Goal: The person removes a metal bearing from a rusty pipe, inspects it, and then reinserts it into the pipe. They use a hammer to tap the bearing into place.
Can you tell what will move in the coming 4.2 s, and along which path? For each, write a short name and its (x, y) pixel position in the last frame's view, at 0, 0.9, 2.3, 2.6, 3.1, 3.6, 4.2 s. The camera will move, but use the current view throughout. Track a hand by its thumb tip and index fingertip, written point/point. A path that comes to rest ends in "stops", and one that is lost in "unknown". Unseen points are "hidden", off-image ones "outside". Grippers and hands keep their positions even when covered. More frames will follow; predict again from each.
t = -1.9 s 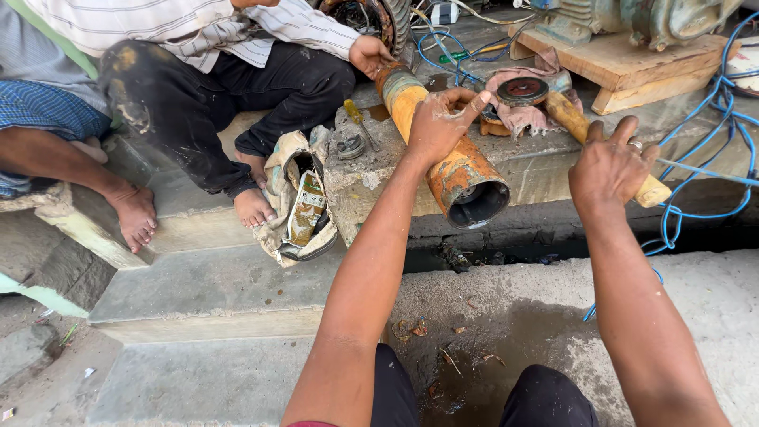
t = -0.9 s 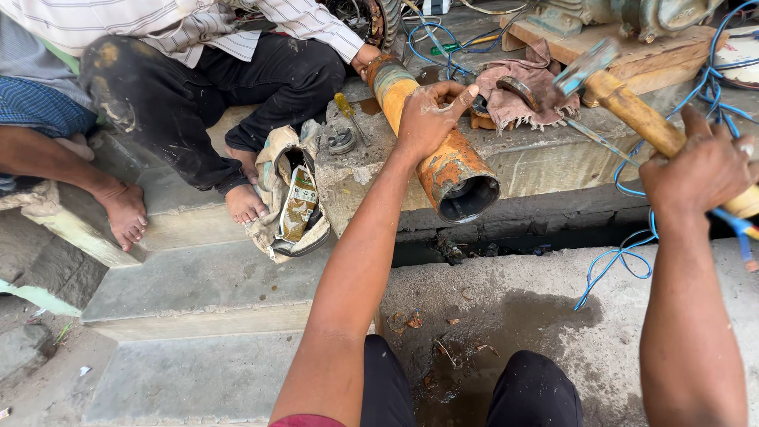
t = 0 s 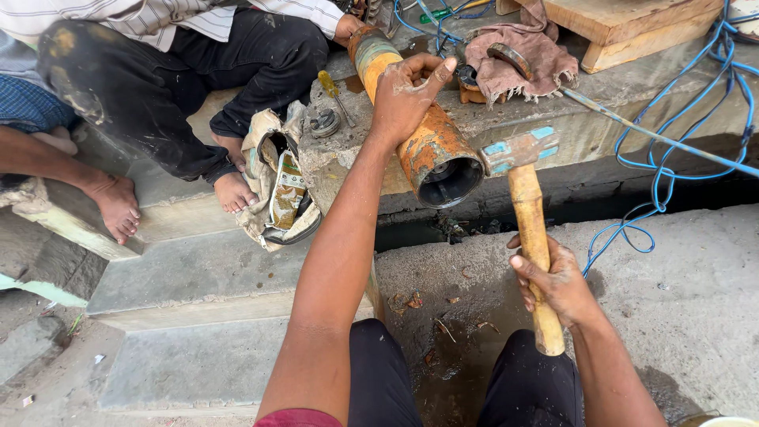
wooden-handled hammer: (533, 228) (574, 181) (611, 103) stops
round gray metal bearing disc: (324, 123) (324, 123) (324, 123) (324, 123) (324, 123) (324, 121) (388, 265)
left hand: (454, 65)/(446, 75) (448, 65)/(446, 72) (452, 67)/(446, 74) (453, 64)/(446, 56) (344, 108)/(298, 90) (354, 131)/(299, 95) (424, 283)/(360, 207)
right hand: (510, 260)/(511, 247) (546, 211)/(572, 195) (425, 225)/(480, 143) (432, 203)/(479, 140) (423, 201)/(487, 140) (425, 209)/(493, 151) (419, 270)/(416, 250)

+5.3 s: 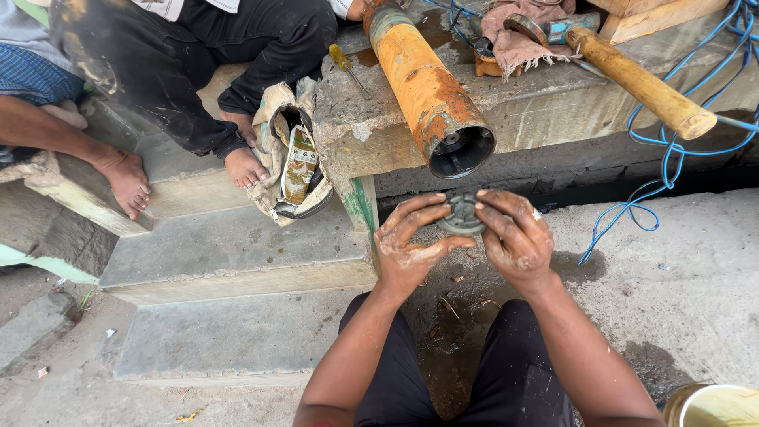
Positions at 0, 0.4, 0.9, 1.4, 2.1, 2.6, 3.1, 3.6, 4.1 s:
round gray metal bearing disc: (464, 213) (469, 176) (465, 163) (465, 158) (463, 150) (466, 146) (471, 145) (463, 146) (461, 147)
left hand: (469, 247)/(447, 214) (462, 193)/(449, 166) (452, 183)/(437, 160) (452, 177)/(437, 156) (447, 161)/(413, 157) (447, 169)/(417, 144) (448, 165)/(417, 142) (447, 164)/(419, 147) (450, 161)/(423, 147)
right hand: (485, 215)/(478, 207) (492, 177)/(483, 160) (473, 173)/(478, 150) (470, 169)/(476, 145) (466, 150)/(475, 141) (460, 149)/(494, 136) (459, 148)/(493, 141) (466, 158)/(495, 140) (464, 166)/(476, 147)

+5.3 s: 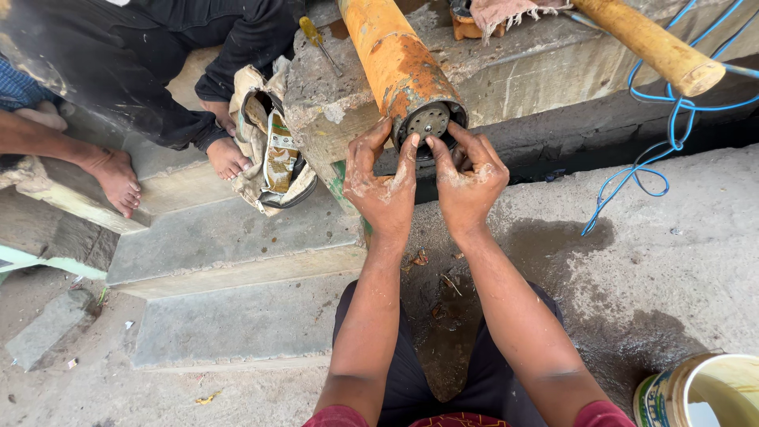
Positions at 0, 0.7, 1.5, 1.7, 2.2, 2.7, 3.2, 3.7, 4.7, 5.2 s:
round gray metal bearing disc: (427, 123) (430, 126) (437, 145) (444, 147) (469, 160) (460, 168) (438, 203) (436, 205) (456, 224) (469, 238)
small metal bearing segment: hidden hidden hidden hidden (444, 132) (444, 132) (444, 132) (451, 149) (472, 222) (487, 223)
left hand: (415, 138)/(389, 125) (400, 155)/(430, 138) (395, 153)/(425, 131) (410, 166)/(428, 149) (452, 183)/(452, 162) (441, 171)/(440, 158) (414, 210)/(423, 193) (415, 210)/(419, 199) (443, 221)/(448, 216) (449, 237)/(457, 228)
right hand: (431, 141)/(448, 125) (429, 138)/(439, 103) (446, 166)/(451, 143) (461, 159)/(457, 145) (474, 177)/(470, 170) (464, 187)/(460, 179) (465, 181)/(461, 164) (459, 155)/(457, 152) (469, 211)/(468, 210) (473, 215)/(473, 211)

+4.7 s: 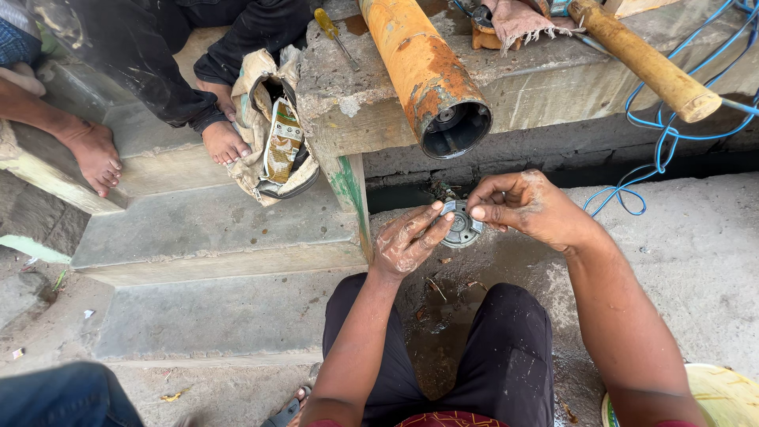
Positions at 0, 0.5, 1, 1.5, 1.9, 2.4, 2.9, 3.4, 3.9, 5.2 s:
round gray metal bearing disc: (459, 225) (470, 241) (471, 244) (474, 236) (477, 237) (479, 238) (481, 237) (477, 227) (467, 194) (453, 130)
left hand: (445, 223)/(453, 217) (450, 239)/(461, 229) (454, 248)/(467, 239) (460, 244)/(474, 235) (461, 246)/(476, 234) (464, 246)/(478, 234) (465, 244)/(479, 233) (455, 237)/(473, 223) (450, 201)/(445, 188) (451, 153)/(429, 132)
right hand: (473, 214)/(471, 213) (475, 219)/(474, 214) (501, 229)/(479, 223) (495, 222)/(492, 220) (504, 218)/(498, 221) (501, 211)/(494, 215) (504, 213)/(497, 222) (495, 193)/(485, 189) (482, 207)/(488, 178) (467, 139)/(472, 111)

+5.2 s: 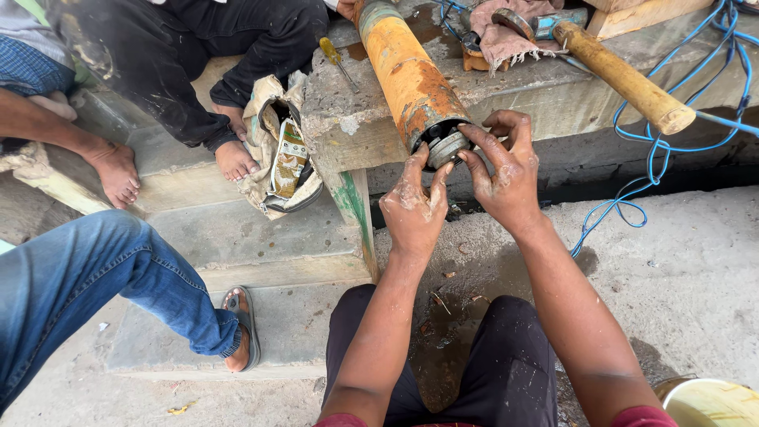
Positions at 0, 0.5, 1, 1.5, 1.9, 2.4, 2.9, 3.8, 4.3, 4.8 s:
left hand: (445, 167)/(423, 148) (433, 171)/(423, 151) (425, 176)/(422, 148) (433, 159)/(390, 135) (428, 153)/(408, 133) stops
right hand: (460, 154)/(463, 128) (459, 154)/(463, 130) (458, 154)/(459, 133) (445, 139)/(460, 131) (447, 141)/(465, 117) (449, 142)/(464, 116) (447, 141)/(465, 118) (447, 141)/(464, 116) (447, 142)/(464, 116) (440, 152)/(464, 117)

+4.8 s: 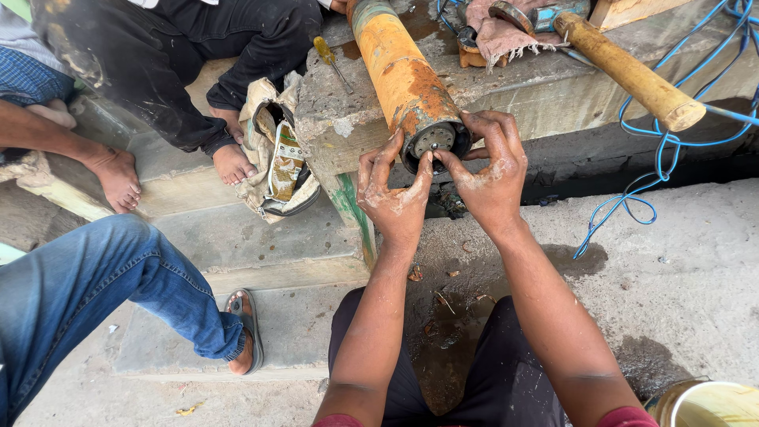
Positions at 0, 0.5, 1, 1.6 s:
left hand: (427, 158)/(400, 133) (428, 156)/(400, 132) (435, 148)/(417, 111) (436, 151)/(423, 114)
right hand: (438, 152)/(461, 116) (438, 150)/(462, 115) (439, 151)/(463, 113) (521, 29)/(533, 10)

